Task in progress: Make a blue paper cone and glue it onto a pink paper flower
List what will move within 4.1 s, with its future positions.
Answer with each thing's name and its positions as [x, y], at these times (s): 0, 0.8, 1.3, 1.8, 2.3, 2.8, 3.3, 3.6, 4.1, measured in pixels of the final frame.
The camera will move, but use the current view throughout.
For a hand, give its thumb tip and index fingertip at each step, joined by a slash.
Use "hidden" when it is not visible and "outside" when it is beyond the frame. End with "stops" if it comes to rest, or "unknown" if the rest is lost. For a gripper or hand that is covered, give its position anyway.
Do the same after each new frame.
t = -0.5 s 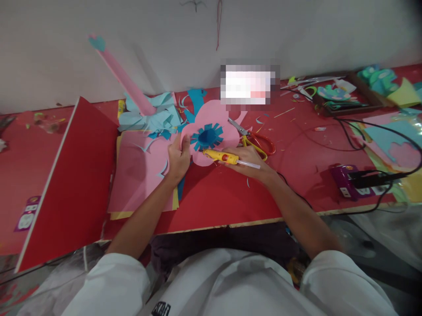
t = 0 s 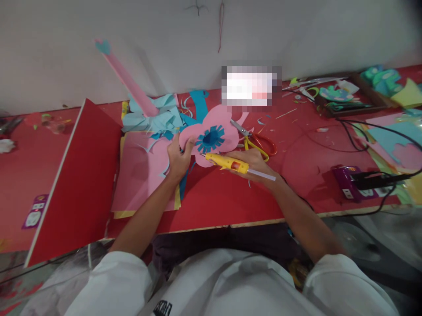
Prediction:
pink paper flower with blue cone: [212, 137] [206, 137] [205, 142] [206, 139] [207, 145] [219, 178] [220, 171] [229, 147] [229, 145]
yellow hot glue gun: [229, 163] [286, 150] stops
left hand: [194, 137]/[190, 140] [182, 132]/[184, 140] [165, 127]/[185, 132] unknown
right hand: [225, 168]/[222, 160] [291, 149]/[290, 144] [243, 122]/[233, 123] [229, 138]/[231, 118] [234, 140]/[227, 145] [233, 184]/[212, 145] [218, 181]/[212, 168] [229, 154]/[227, 137] [228, 151]/[227, 134]

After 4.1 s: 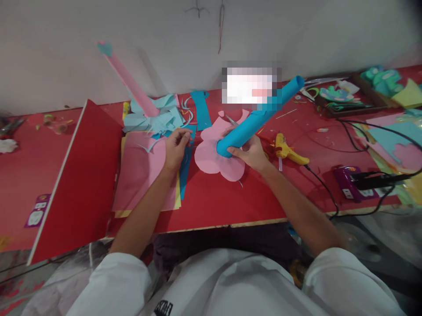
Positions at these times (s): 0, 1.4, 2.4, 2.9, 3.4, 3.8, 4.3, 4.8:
pink paper flower with blue cone: [229, 145] [229, 138] [229, 135] [230, 134] [226, 137] [221, 144] [230, 136] [221, 146]
left hand: [190, 132]/[192, 133] [192, 133]/[190, 140] [223, 176]/[233, 182] [171, 124]/[189, 122] [201, 139]/[200, 141] [204, 143]/[202, 151] [196, 133]/[192, 145] [208, 144]/[204, 151]
right hand: [228, 150]/[227, 134] [240, 134]/[237, 126] [243, 133]/[244, 119] [243, 130]/[243, 124] [238, 135]/[240, 120] [231, 141]/[236, 123] [247, 129]/[239, 126] [233, 143]/[234, 130]

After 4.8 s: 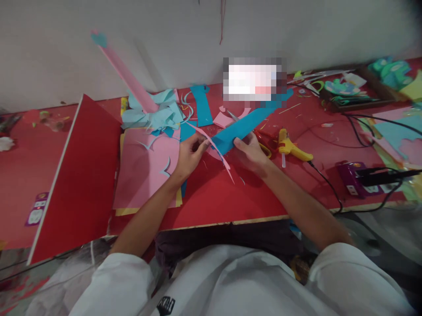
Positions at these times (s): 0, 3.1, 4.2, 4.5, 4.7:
pink paper flower with blue cone: [222, 142] [234, 134] [224, 142] stops
left hand: [210, 140]/[205, 148] [203, 136]/[197, 146] [203, 137]/[200, 141] [191, 132]/[190, 143] [207, 141]/[203, 145]
right hand: [235, 138]/[236, 126] [250, 126]/[245, 130] [241, 132]/[237, 129] unknown

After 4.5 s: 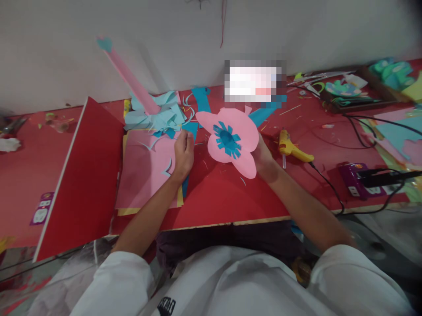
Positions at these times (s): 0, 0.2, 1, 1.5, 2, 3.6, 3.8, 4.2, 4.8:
pink paper flower with blue cone: [226, 142] [227, 141] [224, 143] [224, 143] [223, 145] [232, 134] [220, 128] [202, 113] [201, 116]
left hand: [192, 133]/[191, 143] [209, 141]/[204, 146] [207, 144]/[209, 146] [203, 139]/[201, 138] [202, 139]/[198, 139] [187, 128]/[186, 130] unknown

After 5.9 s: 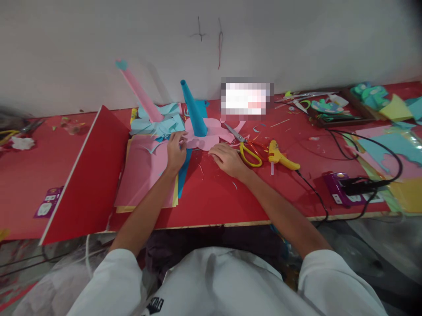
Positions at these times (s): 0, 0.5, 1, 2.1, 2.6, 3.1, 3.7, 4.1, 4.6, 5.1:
pink paper flower with blue cone: [199, 127] [199, 127] [199, 127] [199, 127] [196, 124] [188, 126] [185, 123] [187, 115] [199, 123] [183, 123]
scissors with yellow and red handles: [246, 146] [246, 146] [246, 146] [243, 145] [245, 140] [246, 139] [241, 138] [243, 137] stops
left hand: [186, 139]/[189, 135] [185, 143]/[190, 137] [191, 143]/[194, 143] [196, 148]/[199, 147] [213, 143]/[212, 149] [212, 135]/[213, 139] [183, 136]/[174, 121] [169, 119]/[171, 107] [186, 107]/[194, 89] [176, 111]/[170, 118]
right hand: [214, 154]/[208, 157] [213, 157]/[207, 159] [212, 158]/[206, 161] [248, 150]/[245, 137] [255, 149]/[252, 136] [246, 141]/[251, 143] [243, 142]/[248, 142] stops

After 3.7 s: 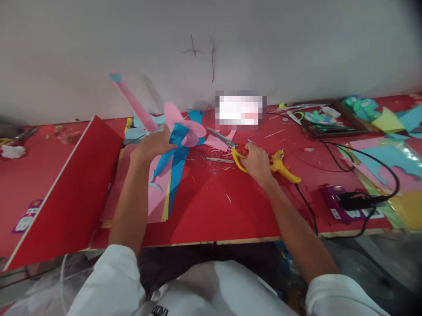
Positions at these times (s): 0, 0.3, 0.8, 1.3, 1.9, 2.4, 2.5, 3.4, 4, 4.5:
pink paper flower with blue cone: [179, 133] [180, 126] [191, 135] [176, 134] [180, 123] [188, 130] [189, 131] [185, 129] stops
scissors with yellow and red handles: [235, 149] [237, 148] [239, 147] [238, 147] [238, 148] [238, 148] [237, 148] [240, 147] [239, 147] [247, 142]
pink paper scrap: [218, 141] [218, 141] [218, 141] [218, 141] [218, 141] [218, 141] [218, 141] [218, 141] [217, 139] [210, 126]
left hand: [176, 146]/[168, 132] [161, 130]/[165, 118] [178, 120]/[186, 102] [170, 122]/[165, 128] [184, 119]/[179, 103] [197, 127]/[194, 113] [199, 129]/[193, 113] [207, 142]/[214, 135] [206, 144]/[215, 135] [211, 131]/[213, 127]

